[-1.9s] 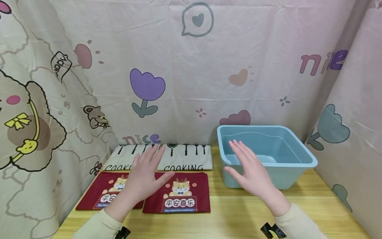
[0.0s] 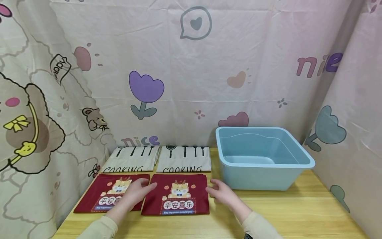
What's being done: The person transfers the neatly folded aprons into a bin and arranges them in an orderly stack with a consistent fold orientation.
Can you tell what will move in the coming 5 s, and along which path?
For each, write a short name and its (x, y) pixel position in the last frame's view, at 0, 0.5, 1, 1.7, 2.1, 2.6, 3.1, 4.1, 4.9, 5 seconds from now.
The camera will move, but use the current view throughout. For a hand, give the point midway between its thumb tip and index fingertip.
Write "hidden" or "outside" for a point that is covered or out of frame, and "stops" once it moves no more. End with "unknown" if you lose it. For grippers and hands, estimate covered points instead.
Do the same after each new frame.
folded red apron with cartoon dog print: (177, 194) (177, 194) (178, 195) (179, 195) (179, 195) (179, 193) (178, 192) (171, 180) (174, 163) (176, 161)
left hand: (147, 184) (148, 186) (149, 187) (146, 188) (146, 189) (146, 189) (145, 188) (133, 174) (135, 158) (136, 156)
right hand: (205, 186) (206, 187) (206, 188) (205, 190) (203, 190) (202, 190) (201, 188) (197, 174) (203, 156) (206, 154)

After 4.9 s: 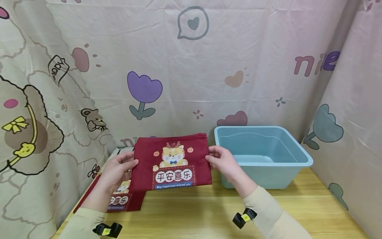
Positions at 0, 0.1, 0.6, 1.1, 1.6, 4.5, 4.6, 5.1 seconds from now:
folded red apron with cartoon dog print: (172, 163) (174, 160) (192, 150) (213, 143) (230, 140) (251, 146) (244, 161) (244, 161)
left hand: (133, 158) (135, 156) (151, 147) (172, 140) (192, 135) (221, 134) (220, 134) (225, 136)
right hand: (201, 156) (204, 153) (222, 142) (245, 135) (262, 131) (284, 134) (284, 133) (275, 132)

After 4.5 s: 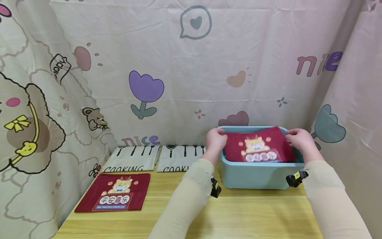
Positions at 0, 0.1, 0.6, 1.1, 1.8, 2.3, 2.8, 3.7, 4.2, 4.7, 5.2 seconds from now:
folded red apron with cartoon dog print: (258, 146) (252, 161) stops
left hand: (223, 134) (222, 134) (227, 136) (226, 139) (223, 143) (217, 148) (208, 153) (183, 157) (165, 159) (151, 162) (137, 169)
right hand: (286, 134) (286, 133) (277, 133) (271, 135) (263, 139) (253, 143) (243, 149) (216, 157) (201, 164) (188, 174) (183, 179)

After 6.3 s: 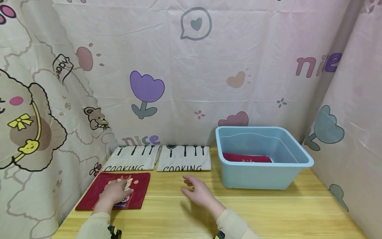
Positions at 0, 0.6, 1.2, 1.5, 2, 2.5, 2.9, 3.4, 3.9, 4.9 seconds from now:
folded red apron with cartoon dog print: (121, 191) (130, 192) (150, 192) (158, 191) stops
right hand: (178, 185) (178, 184) (182, 182) (183, 181) (184, 181) (185, 182) (186, 182) (188, 182) (188, 183) (185, 186)

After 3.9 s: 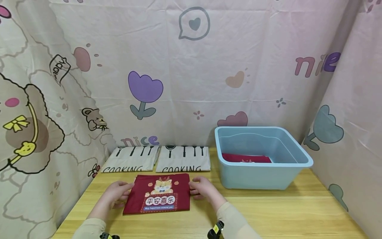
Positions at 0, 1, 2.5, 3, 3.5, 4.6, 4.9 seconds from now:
folded red apron with cartoon dog print: (159, 193) (160, 193) (162, 185) (161, 176) (161, 169) (169, 152) (177, 146)
left hand: (125, 186) (126, 187) (128, 179) (126, 170) (124, 161) (130, 143) (137, 137)
right hand: (187, 184) (184, 187) (186, 181) (186, 172) (187, 163) (197, 146) (206, 142)

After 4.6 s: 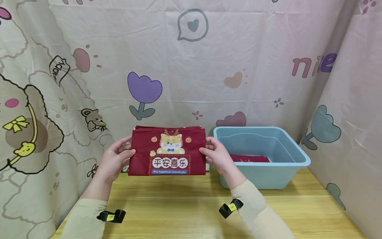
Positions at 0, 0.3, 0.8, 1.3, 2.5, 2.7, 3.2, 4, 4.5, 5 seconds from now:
folded red apron with cartoon dog print: (168, 151) (176, 146) (194, 138) (213, 136) (249, 136) (253, 136) (254, 139) (246, 159) stops
left hand: (129, 143) (136, 137) (154, 130) (175, 129) (213, 131) (216, 130) (220, 133) (216, 133) (208, 134) (202, 140)
right hand: (196, 146) (205, 142) (223, 133) (242, 130) (275, 128) unknown

